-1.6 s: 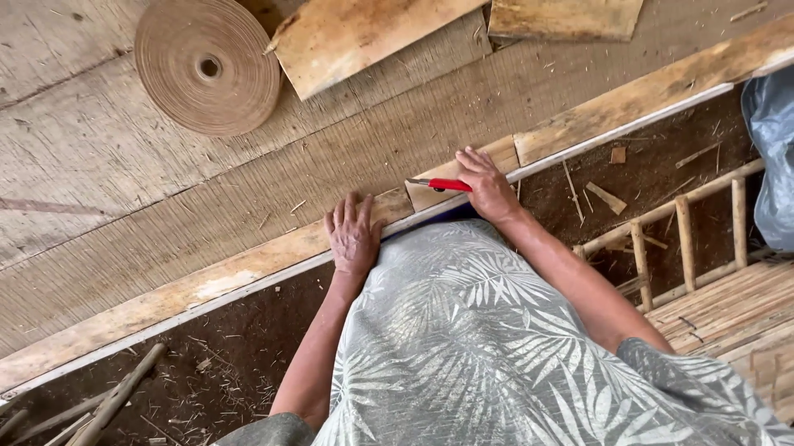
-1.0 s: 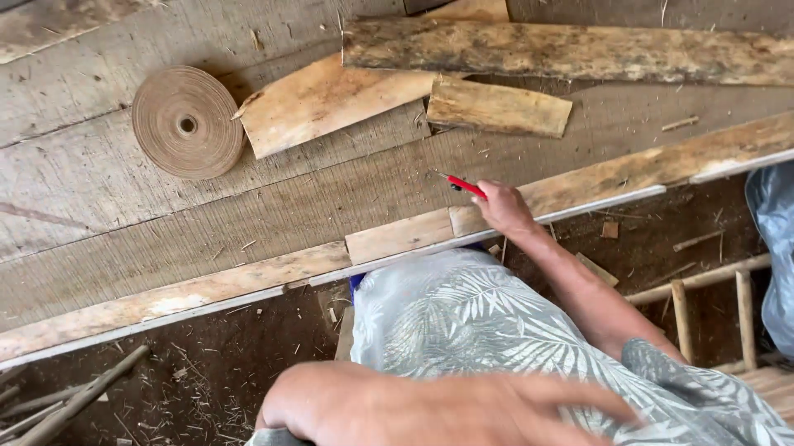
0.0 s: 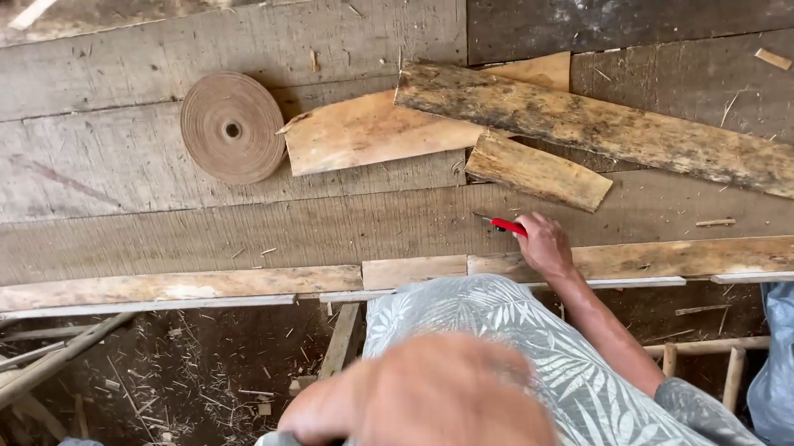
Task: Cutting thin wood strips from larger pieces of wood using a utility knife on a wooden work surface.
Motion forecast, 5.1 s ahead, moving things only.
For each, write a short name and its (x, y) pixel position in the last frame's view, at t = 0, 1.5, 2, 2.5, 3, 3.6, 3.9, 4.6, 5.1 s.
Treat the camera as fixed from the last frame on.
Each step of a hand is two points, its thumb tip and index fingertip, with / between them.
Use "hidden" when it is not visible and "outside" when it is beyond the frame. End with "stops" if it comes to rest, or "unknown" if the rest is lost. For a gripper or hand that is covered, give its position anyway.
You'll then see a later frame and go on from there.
red utility knife: (505, 224) (522, 209) stops
short yellowish wood piece: (538, 171) (595, 126) (613, 129) (619, 126) (700, 82) (501, 140) (551, 114) (565, 54) (565, 54)
wide orange-tan wood piece: (409, 128) (394, 144) (416, 154) (415, 142) (407, 160) (465, 130) stops
long dark-mottled wood strip: (608, 129) (608, 129) (608, 129) (608, 129) (608, 129) (565, 116) (502, 124) (468, 168) (469, 151)
left hand: outside (386, 173)/(384, 173) (389, 189)/(393, 189) (371, 173)/(367, 180) (355, 188)/(353, 188) (338, 171)/(337, 166) (281, 171)/(285, 172) (253, 177)/(264, 174) (379, 154)/(368, 148)
right hand: (511, 233)/(512, 222) (582, 162)/(586, 159) (602, 140)/(604, 137) (583, 149)/(592, 142) (650, 122)/(664, 114) (512, 171)/(515, 154) (562, 145)/(556, 127) (571, 154)/(580, 147) (531, 168)/(532, 164)

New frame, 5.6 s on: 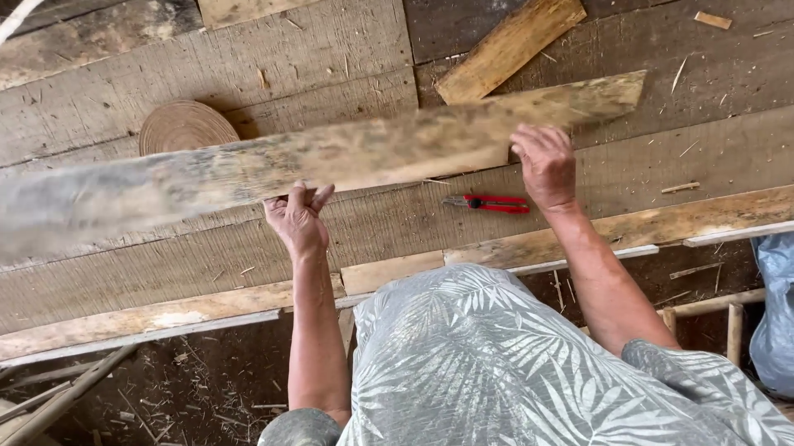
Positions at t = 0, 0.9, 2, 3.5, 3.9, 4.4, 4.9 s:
red utility knife: (489, 202) (483, 196) (492, 186) (469, 125) (478, 29) outside outside
long dark-mottled wood strip: (316, 160) (367, 141) (205, 74) stops
left hand: (303, 186)/(287, 185) (298, 176)/(297, 182) (177, 127)/(153, 120) (372, 160)/(349, 130) stops
right hand: (512, 148)/(513, 138) (490, 207)/(484, 186) (494, 197)/(496, 181) (457, 114)/(454, 104) (449, 33)/(447, 23) outside outside

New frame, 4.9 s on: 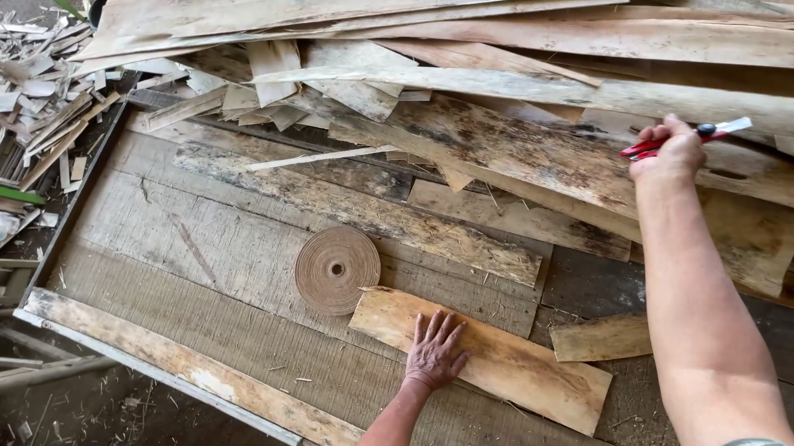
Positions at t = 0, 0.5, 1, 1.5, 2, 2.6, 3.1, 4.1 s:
red utility knife: (685, 139) (714, 311) (590, 432) outside outside outside outside outside
long pale knotted wood strip: (583, 95) (560, 243) (494, 383) (405, 403) (397, 384) (386, 382) (454, 433) outside
left hand: (469, 354)/(465, 321) (470, 355)/(464, 320) (451, 388)/(445, 366) (358, 368)/(331, 352) (371, 351)/(339, 335) (344, 349)/(334, 339) (419, 392)/(413, 377) outside
right hand: (662, 121)/(673, 123) (696, 287)/(709, 304) (573, 408)/(585, 418) (566, 435)/outside (558, 440)/(579, 442) outside outside outside

